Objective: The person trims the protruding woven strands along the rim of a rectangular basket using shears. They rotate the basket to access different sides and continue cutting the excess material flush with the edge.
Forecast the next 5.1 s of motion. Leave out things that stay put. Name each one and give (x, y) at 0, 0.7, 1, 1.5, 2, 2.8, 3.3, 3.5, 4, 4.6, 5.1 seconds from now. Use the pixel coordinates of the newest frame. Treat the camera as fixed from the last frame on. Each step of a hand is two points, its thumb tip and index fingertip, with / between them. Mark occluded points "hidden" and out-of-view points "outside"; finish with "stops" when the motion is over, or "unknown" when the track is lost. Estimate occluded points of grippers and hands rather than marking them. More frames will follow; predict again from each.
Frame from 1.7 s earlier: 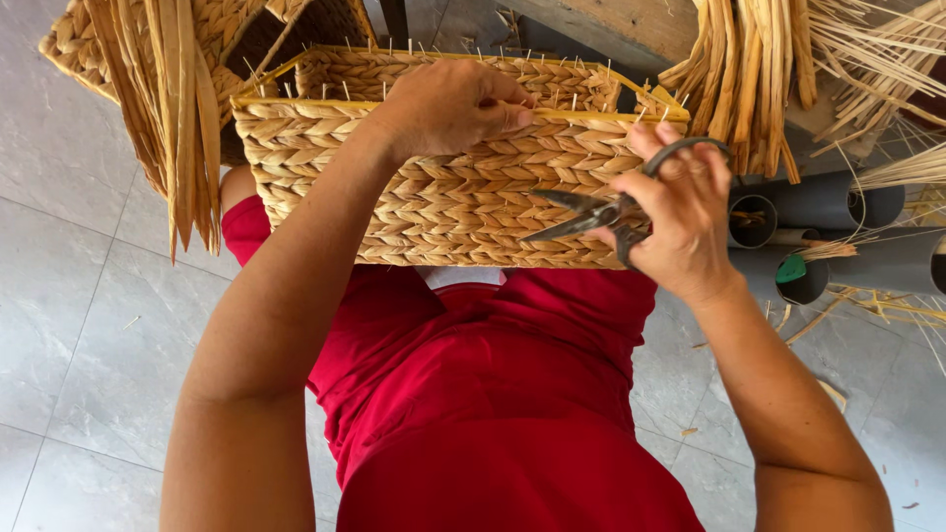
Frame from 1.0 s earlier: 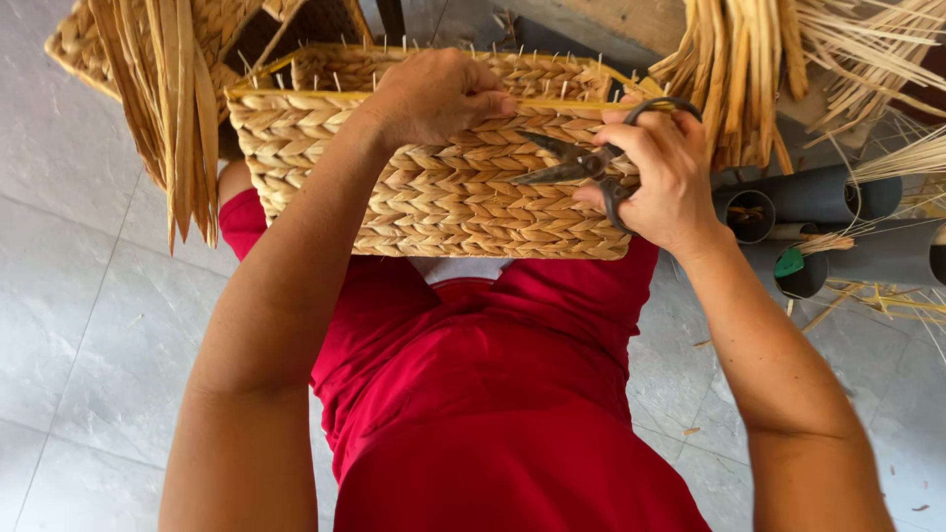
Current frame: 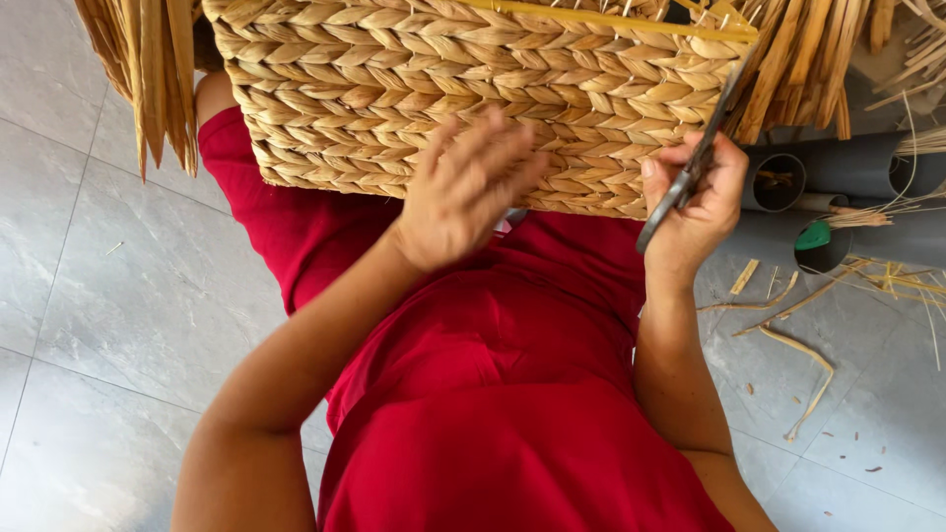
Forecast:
rectangular woven basket: (473, 96) (472, 93) (469, 87) (469, 85) (470, 85) (469, 81) (468, 85) (468, 86) (480, 89) (472, 88) (472, 51)
dark metal shears: (701, 152) (690, 158) (686, 160) (683, 161) (684, 156) (745, 179) (686, 224) (703, 228) (714, 202) outside outside
left hand: (521, 174)/(548, 147) (532, 216)/(549, 173) (531, 209)/(545, 169) (566, 192)/(565, 117) (564, 175)/(560, 118) (572, 6)/(549, 3) (571, 21)/outside (589, 167)/(621, 129) (525, 186)/(544, 143) (266, 59)/(212, 14) (198, 178)/(237, 182)
right hand: (649, 162)/(698, 139) (640, 163)/(689, 142) (638, 162)/(686, 143) (638, 162)/(686, 143) (640, 159)/(687, 143) (685, 186)/(714, 169) (645, 240)/(700, 208) (661, 242)/(716, 212) (664, 219)/(707, 187) outside (704, 22)/outside

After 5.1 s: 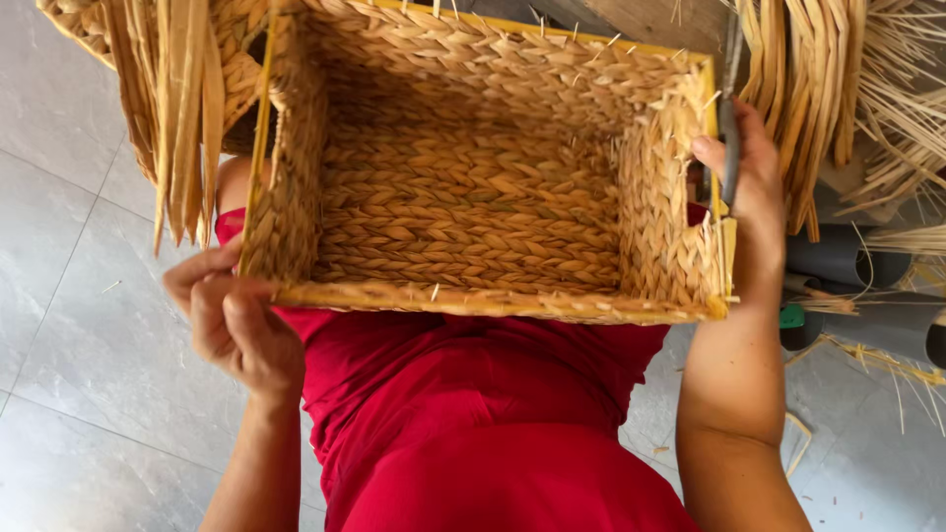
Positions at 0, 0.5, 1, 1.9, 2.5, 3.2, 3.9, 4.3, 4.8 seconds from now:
rectangular woven basket: (485, 170) (490, 201) (487, 198) (481, 194) (467, 182) (452, 163) (458, 171) (443, 166) (438, 163)
dark metal shears: (729, 103) (898, 190) (886, 229) (839, 210) (846, 220) (677, 306) (640, 268) (635, 276) (600, 261)
left hand: (234, 295)/(265, 287) (250, 213)/(262, 193) (261, 206)/(270, 198) (268, 199)/(260, 178) (635, 216)/(625, 204) (628, 206)/(622, 199) (633, 208)/(627, 204) (587, 104)/(587, 112) (546, 160)/(546, 148)
right hand: (690, 145)/(713, 103) (817, 189)/(877, 128) (815, 214)/(878, 175) (770, 212)/(851, 198) (769, 221)/(849, 206) (648, 363)/(702, 310) (627, 314)/(655, 269) (629, 329)/(650, 275) (599, 312)/(619, 256)

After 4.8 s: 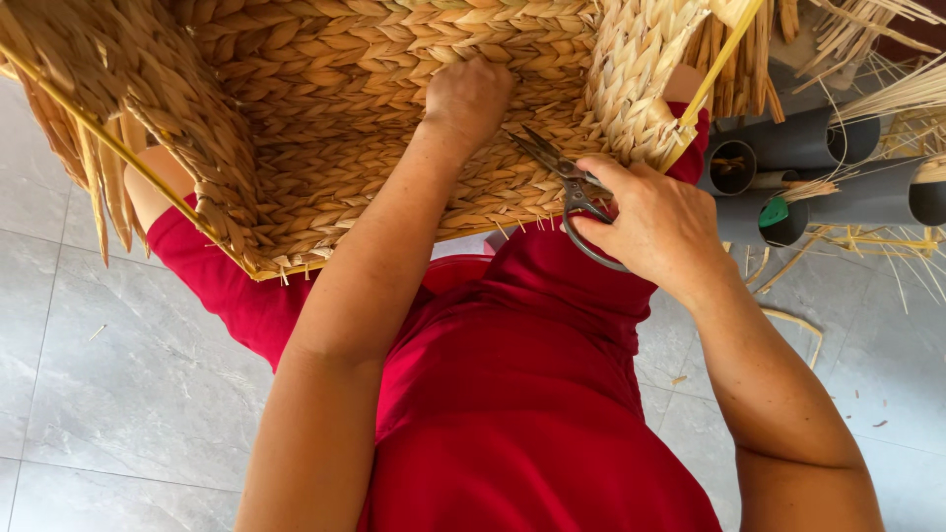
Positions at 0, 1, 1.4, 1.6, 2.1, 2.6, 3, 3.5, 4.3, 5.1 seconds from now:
rectangular woven basket: (384, 111) (391, 126) (407, 125) (407, 127) (411, 127) (430, 125) (426, 126) (430, 123) (432, 131) (416, 129)
dark metal shears: (568, 171) (552, 161) (595, 192) (595, 200) (565, 190) (564, 203) (550, 190) (475, 193) (471, 203) (571, 179)
left hand: (495, 90)/(493, 78) (501, 40)/(487, 43) (494, 168)/(497, 160) (490, 170)/(499, 162) (500, 153)/(501, 147) (396, 130)/(412, 118) (410, 180)/(414, 172) (407, 167)/(404, 161) (411, 166)/(410, 162) (385, 138)/(396, 123)
right hand: (577, 223)/(586, 163) (567, 203)/(566, 155) (609, 243)/(611, 185) (624, 255)/(609, 185) (595, 237)/(582, 181) (596, 248)/(577, 194) (586, 242)/(567, 178) (514, 231)/(485, 179) (505, 240)/(481, 194) (589, 223)/(586, 166)

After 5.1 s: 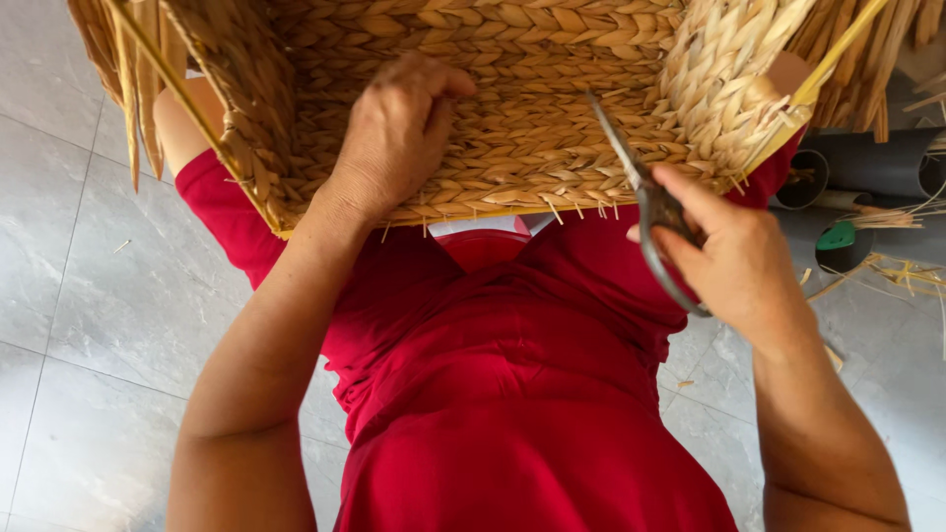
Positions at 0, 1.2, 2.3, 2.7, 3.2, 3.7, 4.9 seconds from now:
rectangular woven basket: (480, 96) (476, 101) (452, 115) (470, 104) (473, 104) (505, 82) (502, 11)
dark metal shears: (641, 179) (629, 200) (624, 227) (633, 229) (635, 228) (654, 219) (814, 20)
left hand: (444, 101)/(460, 86) (560, 189)/(555, 178) (537, 189)/(538, 179) (486, 71)/(504, 50) (466, 232)/(495, 192) (412, 228)/(422, 176) (238, 75)/outside
right hand: (651, 230)/(662, 166) (636, 257)/(652, 190) (672, 286)/(644, 212) (653, 283)/(641, 211) (664, 283)/(651, 213) (679, 274)/(666, 205) (749, 75)/outside

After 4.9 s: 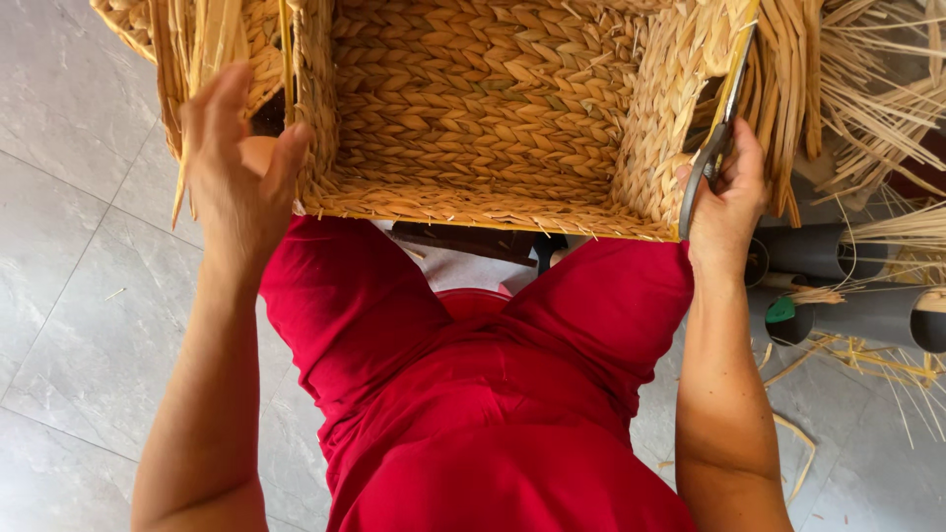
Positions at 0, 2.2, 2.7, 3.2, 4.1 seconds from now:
rectangular woven basket: (495, 111) (467, 154) (476, 184) (473, 184) (475, 175)
dark metal shears: (723, 130) (750, 251) (739, 285) (766, 290) (617, 257)
right hand: (683, 165)/(731, 118) (679, 275)/(728, 234) (664, 291)/(717, 249) (701, 309)/(748, 264) (637, 302)/(630, 247)

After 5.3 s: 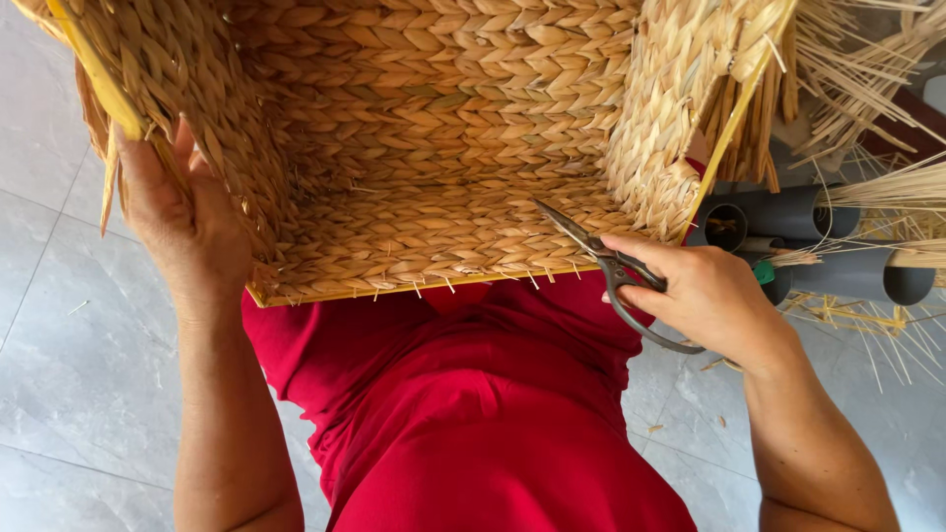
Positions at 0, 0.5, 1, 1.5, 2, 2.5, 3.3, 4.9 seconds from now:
rectangular woven basket: (436, 140) (434, 121) (414, 136) (451, 104) (500, 153) (524, 171) (489, 138) (459, 135)
dark metal shears: (597, 247) (761, 69) hidden hidden hidden hidden hidden hidden
left hand: (188, 164)/(142, 103) (174, 172)/(180, 124) (168, 183)/(163, 146) (195, 206)/(143, 138) (269, 167)/(276, 97) (270, 169)/(306, 105) (261, 49)/(348, 18) (384, 168)/(387, 153)
right hand: (624, 297)/(614, 241) (749, 69)/(790, 15) outside (737, 36)/(672, 5) (911, 118)/(805, 30) (922, 99)/outside (724, 50)/(655, 23) unknown

